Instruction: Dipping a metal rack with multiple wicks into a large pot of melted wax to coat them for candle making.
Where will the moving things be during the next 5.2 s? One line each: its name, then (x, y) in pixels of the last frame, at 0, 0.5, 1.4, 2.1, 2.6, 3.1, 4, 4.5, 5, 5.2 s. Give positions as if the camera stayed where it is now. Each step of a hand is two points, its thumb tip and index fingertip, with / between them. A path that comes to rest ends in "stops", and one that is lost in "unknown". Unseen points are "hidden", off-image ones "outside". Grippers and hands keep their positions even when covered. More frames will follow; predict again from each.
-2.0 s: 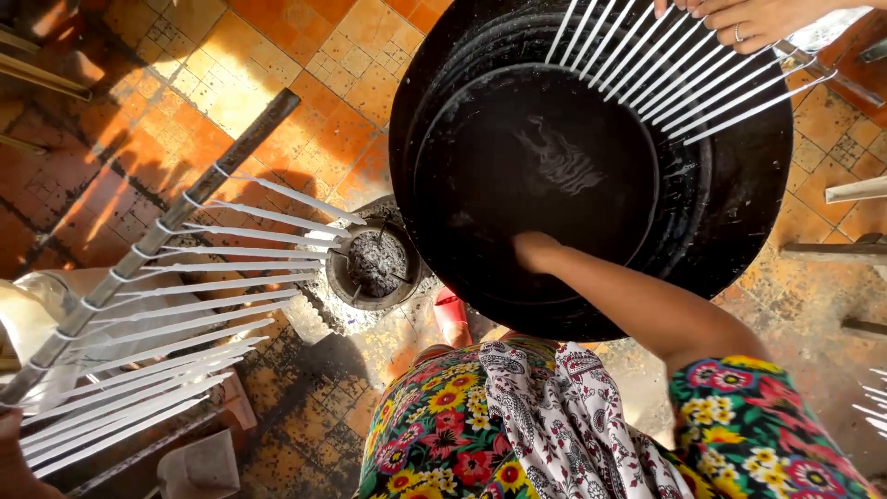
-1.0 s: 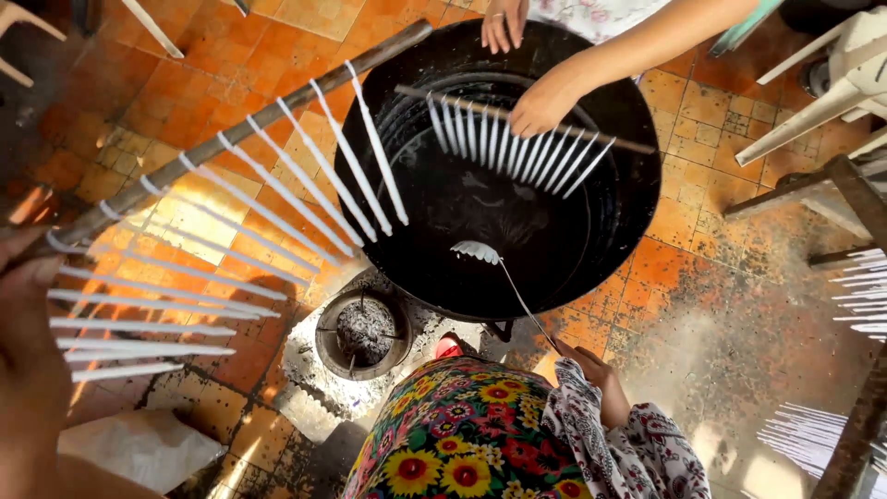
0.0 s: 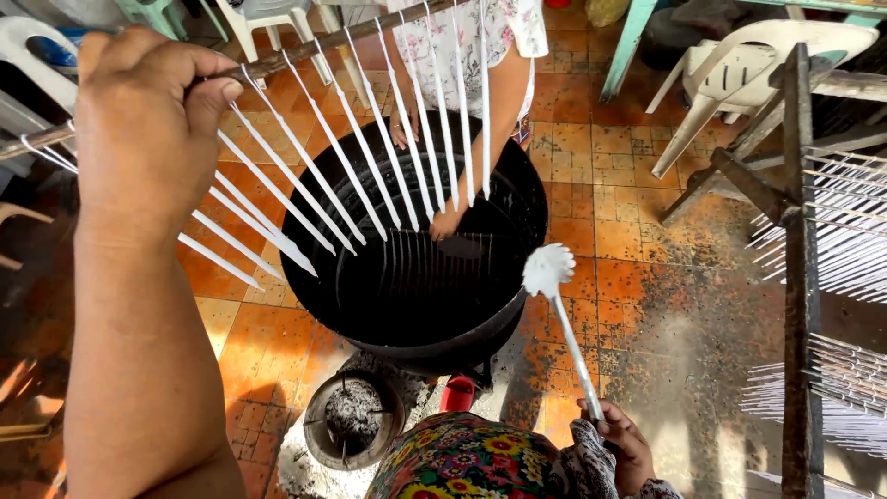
wooden rod with hanging white candle wicks: (263, 67) (346, 129) (403, 217) (361, 168) (359, 140) (344, 147) (386, 161) (386, 174) (378, 182) (385, 193)
wax-coated metal pasta spoon: (570, 337) (645, 337) (619, 296) (572, 99) (612, 60) (632, 53) (632, 90) (634, 128) (704, 278) (695, 283)
left hand: (235, 84)/(227, 71) (322, 137)/(319, 126) (378, 227)/(378, 221) (337, 178)/(336, 175) (335, 157)/(329, 127) (246, 167)/(239, 156) (330, 188)/(313, 142) (345, 184)/(343, 174) (335, 187)/(336, 179) (342, 199)/(341, 195)
right hand: (600, 423)/(584, 406) (613, 421)/(600, 420) (578, 387)/(579, 391) (562, 119)/(549, 144) (572, 81)/(573, 101) (592, 68)/(592, 90) (605, 83)/(608, 103) (647, 140)/(594, 139) (672, 336)/(635, 326) (658, 352)/(628, 341)

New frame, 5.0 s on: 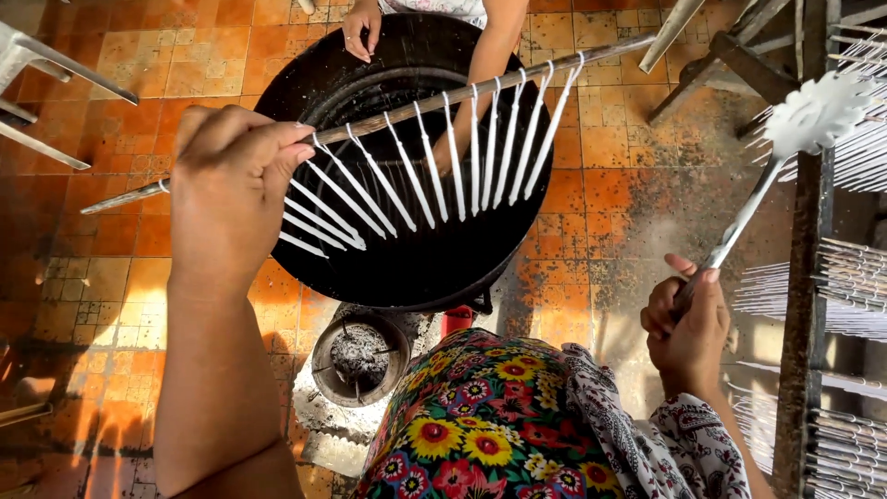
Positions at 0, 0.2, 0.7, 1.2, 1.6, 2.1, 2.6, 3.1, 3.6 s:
wooden rod with hanging white candle wicks: (363, 128) (371, 138) (414, 190) (419, 207) (426, 209) (420, 219) (408, 181) (377, 140) (354, 134)
wax-coated metal pasta spoon: (751, 204) (735, 208) (704, 212) (689, 215) (691, 239) (688, 254) (723, 266) (751, 278) (728, 271)
left hand: (308, 140)/(307, 129) (319, 152)/(315, 147) (375, 204)/(370, 201) (396, 214)/(395, 216) (404, 212)/(404, 212) (404, 219)/(406, 220) (375, 195)/(377, 191) (338, 160)/(332, 156) (320, 154)/(314, 145)
right hand: (711, 271)/(666, 260) (690, 285)/(654, 275) (662, 289)/(635, 278) (643, 291)/(621, 280) (634, 304)/(615, 296) (632, 323)/(614, 310) (663, 349)/(639, 331) (697, 370)/(667, 351) (688, 372)/(658, 353)

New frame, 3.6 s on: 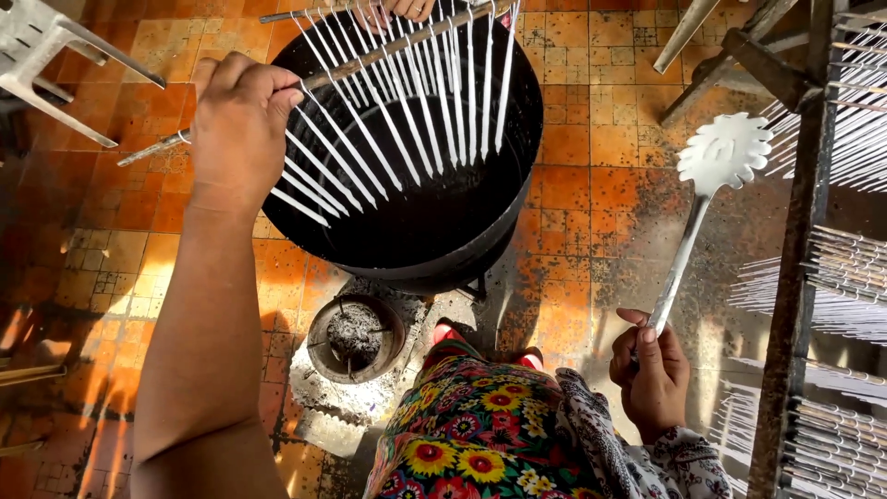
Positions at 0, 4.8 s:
wooden rod with hanging white candle wicks: (330, 75) (122, 388)
wax-coated metal pasta spoon: (693, 229) (342, 182)
left hand: (297, 91)/(291, 82) outside/(33, 496)
right hand: (648, 328)/(623, 311) (393, 200)/(380, 188)

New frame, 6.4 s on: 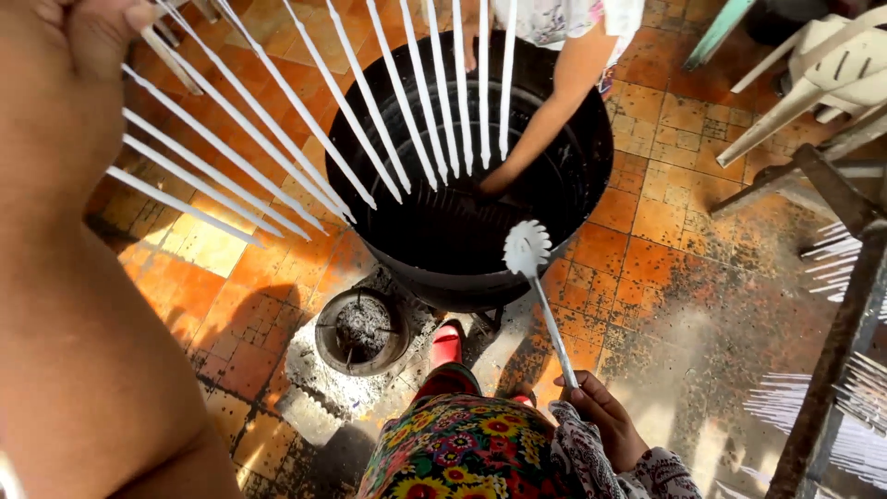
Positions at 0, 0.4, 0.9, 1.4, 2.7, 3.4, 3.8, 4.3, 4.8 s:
wooden rod with hanging white candle wicks: (222, 35) (350, 24) (436, 64) (476, 165) (475, 213) (480, 120) (466, 100) (475, 107) (474, 106)
wax-coated metal pasta spoon: (546, 312) (646, 323) (691, 321) (669, 313) (657, 310) (677, 334) (682, 348) (690, 344) (705, 318)
left hand: outside/(162, 0) (309, 31)/(305, 17) (394, 70)/(390, 61) (436, 174)/(436, 170) (453, 211)/(452, 215) (442, 128)/(440, 122) (441, 106)/(438, 105) (447, 113)/(439, 107) (438, 115)/(430, 106)
right hand: (575, 389)/(559, 388) (616, 406)/(607, 402) (632, 404)/(627, 411) (620, 394)/(614, 392) (597, 375)/(595, 372) (629, 418)/(626, 420) (643, 440)/(637, 441) (649, 428)/(643, 434) (650, 398)/(643, 400)

